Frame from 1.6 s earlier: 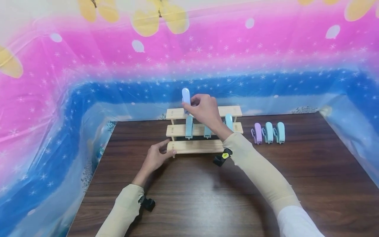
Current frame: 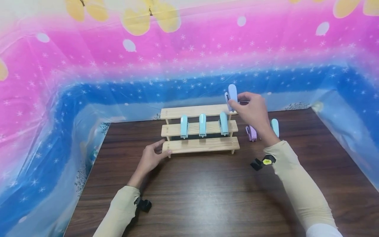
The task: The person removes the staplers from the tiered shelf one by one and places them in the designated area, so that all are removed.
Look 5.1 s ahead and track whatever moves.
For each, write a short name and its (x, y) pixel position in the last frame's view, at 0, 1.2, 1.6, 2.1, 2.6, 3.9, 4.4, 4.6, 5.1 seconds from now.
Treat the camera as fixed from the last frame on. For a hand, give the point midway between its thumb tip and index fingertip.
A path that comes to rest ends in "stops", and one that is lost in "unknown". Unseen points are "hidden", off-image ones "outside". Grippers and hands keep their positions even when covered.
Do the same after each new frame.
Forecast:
lavender blue stapler: (232, 96) (264, 104) (276, 106) (289, 112) (287, 122) (285, 128) stops
right hand: (225, 101) (257, 107) (270, 108) (282, 114) (281, 123) (280, 128) (283, 118) (280, 115) (256, 118)

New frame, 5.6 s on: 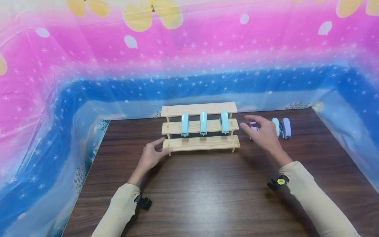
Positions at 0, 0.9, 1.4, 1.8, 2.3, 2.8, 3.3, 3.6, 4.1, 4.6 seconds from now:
light blue stapler: (224, 122) (224, 122) (224, 121) (224, 121) (229, 121) (239, 115) (252, 109) (260, 107) (270, 110) (282, 113)
right hand: (237, 120) (219, 124) (219, 123) (219, 123) (224, 123) (233, 118) (246, 112) (253, 111) (263, 113) (276, 115)

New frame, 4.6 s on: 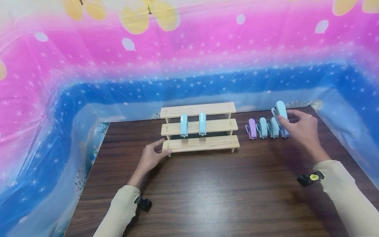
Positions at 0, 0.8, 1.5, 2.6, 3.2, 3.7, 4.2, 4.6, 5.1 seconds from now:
light blue stapler: (281, 112) (296, 112) (301, 118) (295, 125) stops
right hand: (274, 114) (289, 114) (294, 119) (290, 125) (291, 124) (292, 119) (284, 114) (268, 115) (247, 117)

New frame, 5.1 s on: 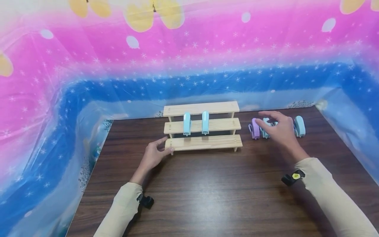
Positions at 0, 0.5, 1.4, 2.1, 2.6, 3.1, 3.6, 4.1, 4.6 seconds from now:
light blue stapler: (205, 122) (205, 122) (205, 122) (205, 122) (205, 122) (205, 123) (208, 123) (217, 119) (228, 115)
right hand: (251, 116) (231, 116) (210, 123) (201, 124) (200, 124) (201, 125) (203, 125) (212, 122) (222, 117)

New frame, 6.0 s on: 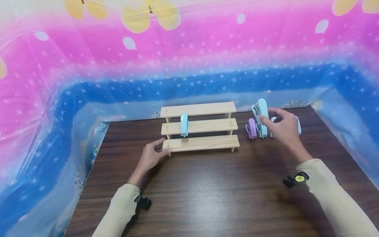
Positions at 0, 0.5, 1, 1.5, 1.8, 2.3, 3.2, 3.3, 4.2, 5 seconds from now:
light blue stapler: (262, 110) (277, 110) (289, 111) (303, 111) (309, 112) (312, 117) (306, 123) stops
right hand: (256, 114) (270, 113) (283, 115) (295, 115) (301, 115) (303, 120) (300, 124) (299, 125) (300, 121) (279, 112)

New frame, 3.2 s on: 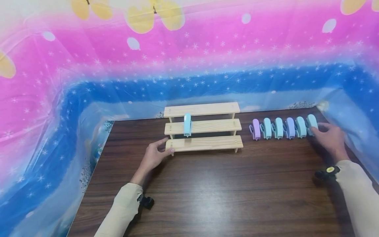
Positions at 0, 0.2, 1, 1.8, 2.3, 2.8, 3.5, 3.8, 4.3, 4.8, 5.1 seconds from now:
right hand: (305, 125) (304, 126) (305, 122) (283, 113) (258, 113) (240, 113) (215, 115) (206, 117) (192, 124) (185, 127) (183, 127)

